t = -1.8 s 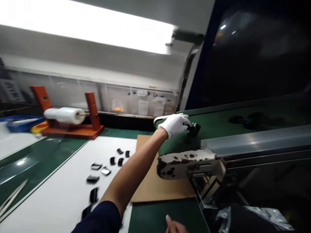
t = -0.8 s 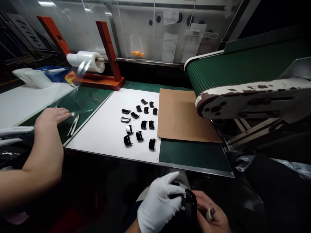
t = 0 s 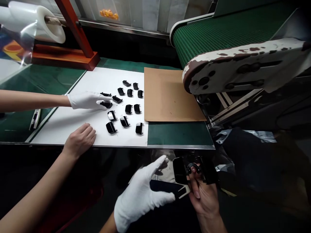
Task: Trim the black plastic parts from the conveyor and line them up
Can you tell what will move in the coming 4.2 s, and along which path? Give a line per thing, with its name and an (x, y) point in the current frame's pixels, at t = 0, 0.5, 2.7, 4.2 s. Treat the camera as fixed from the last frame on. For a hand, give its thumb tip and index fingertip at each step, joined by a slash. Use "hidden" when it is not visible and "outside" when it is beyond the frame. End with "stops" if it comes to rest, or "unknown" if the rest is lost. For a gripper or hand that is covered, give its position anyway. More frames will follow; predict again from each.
small trimming knife: (185, 192) (187, 198) hidden (210, 181)
glossy black plastic part: (179, 170) (176, 178) (170, 193) (164, 131)
glossy black plastic part: (209, 170) (208, 180) (197, 190) (189, 178)
black plastic runner scrap: (193, 168) (191, 177) (184, 191) (201, 174)
left hand: (177, 197)/(168, 155) (186, 204)/(168, 149) (188, 217)/(175, 170) (183, 179)/(174, 141)
right hand: (194, 170)/(193, 170) (191, 177)/(189, 173) unknown

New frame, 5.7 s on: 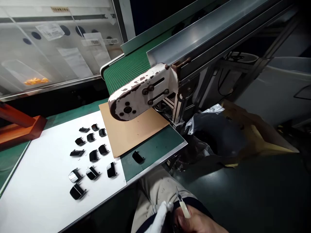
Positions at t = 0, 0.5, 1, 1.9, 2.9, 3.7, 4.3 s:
small trimming knife: (184, 207) (175, 189) (231, 138) hidden hidden hidden (170, 214)
glossy black plastic part: hidden hidden (167, 198) (154, 229) (155, 226) (151, 215) (143, 218)
right hand: (174, 212)/(179, 225) (186, 195)/(182, 202) (222, 137)/(224, 136) outside/(160, 214) outside/(164, 209) outside/(168, 213) outside/(159, 205)

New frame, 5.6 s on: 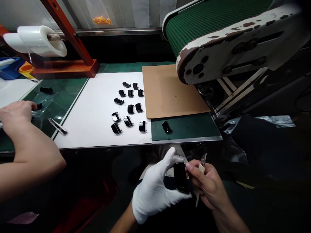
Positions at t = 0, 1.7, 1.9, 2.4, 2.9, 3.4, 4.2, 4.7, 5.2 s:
small trimming knife: (201, 172) hidden hidden hidden (196, 167) (208, 167) hidden hidden hidden
glossy black plastic part: (167, 127) (167, 127) (167, 127) (166, 128) (167, 128) (178, 151) (182, 171) (182, 179) (179, 176)
glossy black plastic part: (181, 177) (97, 132) stops
left hand: (192, 197)/(174, 145) (103, 135)/(95, 125) (113, 135)/(96, 123) (168, 135)/(163, 114) (172, 135)/(168, 113) (184, 160)/(176, 132) (198, 199)/(175, 143) (197, 204)/(179, 150) (195, 200)/(175, 146)

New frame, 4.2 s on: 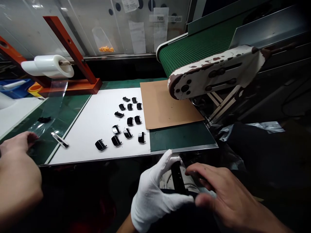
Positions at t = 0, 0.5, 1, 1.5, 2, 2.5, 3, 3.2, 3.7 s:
glossy black plastic part: (178, 178) (179, 187) (176, 184) (175, 180) (174, 179) (173, 177) (177, 184) (176, 184) (174, 181)
left hand: (193, 204)/(170, 151) (193, 210)/(174, 157) (190, 205)/(170, 154) (188, 199)/(172, 157) (187, 191)/(169, 155) (189, 204)/(164, 154) (193, 211)/(170, 155) (193, 210)/(170, 155) (187, 201)/(169, 156)
right hand: (190, 193)/(185, 179) (179, 231)/(185, 180) (175, 220)/(184, 179) (175, 211)/(184, 179) (176, 207)/(183, 179) (194, 221)/(185, 180) (176, 221)/(183, 170) (176, 223)/(183, 172) (174, 217)/(181, 177)

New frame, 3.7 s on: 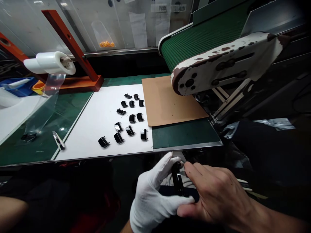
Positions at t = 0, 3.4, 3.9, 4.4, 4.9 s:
glossy black plastic part: (178, 179) hidden (98, 127) stops
pair of black plastic parts on a runner: hidden outside outside (192, 175) (214, 160)
left hand: (191, 200)/(172, 154) outside outside (179, 176)/(185, 176) (165, 168)/(170, 160)

